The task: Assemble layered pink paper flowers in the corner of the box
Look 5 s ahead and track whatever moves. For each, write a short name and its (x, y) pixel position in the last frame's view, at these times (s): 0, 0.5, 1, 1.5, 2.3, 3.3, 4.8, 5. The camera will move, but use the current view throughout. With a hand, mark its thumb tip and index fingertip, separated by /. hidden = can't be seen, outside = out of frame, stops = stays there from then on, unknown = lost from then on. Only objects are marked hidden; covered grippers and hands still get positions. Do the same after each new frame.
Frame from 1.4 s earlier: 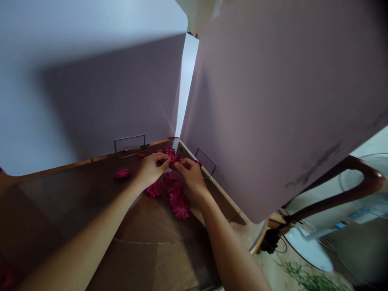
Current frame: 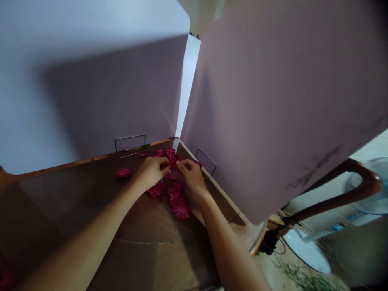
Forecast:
left hand: (170, 167)/(172, 168) (172, 166)/(169, 170) (171, 167)/(168, 170) (171, 161)/(167, 167) (171, 158)/(168, 165) (172, 156)/(169, 163) (169, 153)/(172, 160) (171, 156)/(172, 158)
right hand: (177, 162)/(178, 167) (178, 161)/(175, 167) (176, 163)/(173, 169) (178, 162)/(176, 168) (179, 163)/(182, 170) (190, 157)/(189, 160) (185, 161)/(187, 156) (181, 163)/(182, 158)

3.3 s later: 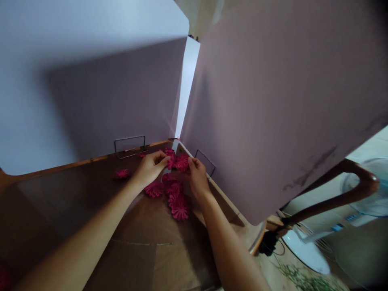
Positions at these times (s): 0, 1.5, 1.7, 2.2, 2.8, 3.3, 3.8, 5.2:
stack of pink paper flower layers: (177, 162) (174, 164) (174, 164) (172, 167) (169, 170) (172, 169) (172, 169) (171, 158)
left hand: (171, 157)/(168, 164) (168, 154)/(171, 161) (171, 156)/(172, 159) (170, 162)/(172, 159) (168, 162)/(169, 161) (176, 166)/(175, 164) (172, 163)/(173, 165) (162, 152)/(161, 155)
right hand: (189, 157)/(188, 161) (184, 162)/(187, 157) (180, 164)/(182, 159) (175, 165)/(173, 165) (170, 170)/(170, 173) (175, 166)/(176, 170) (173, 167)/(176, 172) (182, 160)/(181, 166)

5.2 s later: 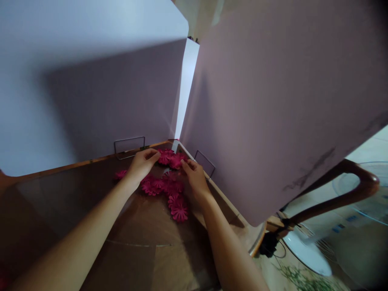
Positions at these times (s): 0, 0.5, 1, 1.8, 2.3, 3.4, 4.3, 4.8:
stack of pink paper flower layers: (171, 159) (171, 160) (171, 169) (169, 166) stops
left hand: (161, 153)/(161, 156) (162, 151)/(162, 158) (169, 167)/(172, 165) (167, 166)/(168, 165) (170, 167)/(171, 166) (172, 170)/(171, 168) (169, 166)/(171, 167) (165, 164)/(168, 164)
right hand: (182, 161)/(181, 167) (180, 162)/(179, 168) (175, 165)/(175, 171) (169, 170)/(170, 167) (174, 165)/(174, 170) (173, 165)/(172, 171) (175, 164)/(174, 172) (172, 167)/(171, 172)

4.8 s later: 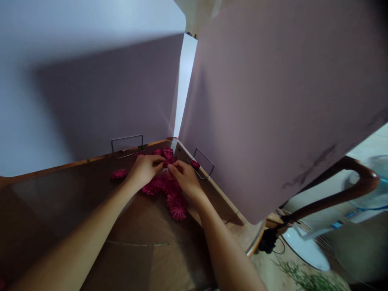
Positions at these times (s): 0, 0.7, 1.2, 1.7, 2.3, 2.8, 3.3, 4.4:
stack of pink paper flower layers: (167, 165) (169, 165) (168, 166) (167, 165) (166, 158) (170, 157) (170, 157) (166, 168)
left hand: (163, 163)/(166, 162) (167, 163)/(166, 165) (166, 166)/(166, 169) (164, 161)/(163, 166) (158, 155)/(158, 159) (160, 157)/(161, 161) (157, 155)/(159, 163) (165, 162)/(166, 154)
right hand: (169, 165)/(169, 171) (166, 169)/(169, 165) (166, 171)/(168, 171) (172, 165)/(172, 167) (177, 161)/(176, 164) (181, 159)/(178, 162) (183, 158)/(180, 162) (169, 166)/(166, 169)

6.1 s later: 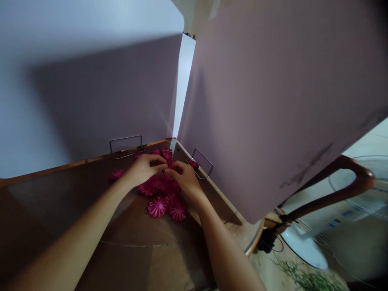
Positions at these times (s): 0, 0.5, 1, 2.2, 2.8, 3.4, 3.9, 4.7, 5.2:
stack of pink paper flower layers: (167, 170) (166, 169) (166, 167) (168, 158) (170, 164) (166, 169) (167, 170) (168, 170) (167, 166)
left hand: (167, 165)/(168, 166) (166, 164)/(166, 166) (164, 162)/(165, 166) (160, 155)/(160, 157) (170, 163)/(168, 158) (165, 162)/(167, 158) (168, 163)/(167, 164) (169, 164)/(169, 164) (167, 160)/(166, 163)
right hand: (166, 170)/(168, 171) (169, 165)/(167, 170) (169, 165)/(167, 170) (183, 156)/(179, 160) (178, 159)/(175, 164) (170, 167)/(166, 170) (168, 168)/(166, 171) (170, 165)/(170, 168) (169, 166)/(167, 168)

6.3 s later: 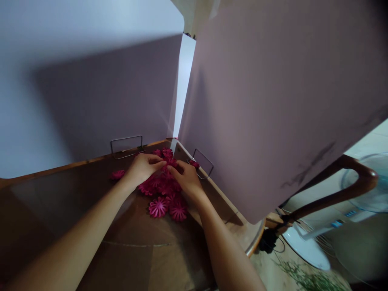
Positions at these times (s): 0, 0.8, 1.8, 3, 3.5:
stack of pink paper flower layers: (167, 167) (169, 164) (168, 167) (168, 160) (166, 159)
left hand: (166, 162)/(165, 165) (167, 165)/(168, 166) (167, 164)/(166, 166) (165, 160)/(164, 164) (163, 155)/(162, 161)
right hand: (168, 167)/(169, 170) (172, 165)/(172, 157) (170, 166)/(168, 159) (176, 161)/(175, 159) (182, 156)/(182, 157)

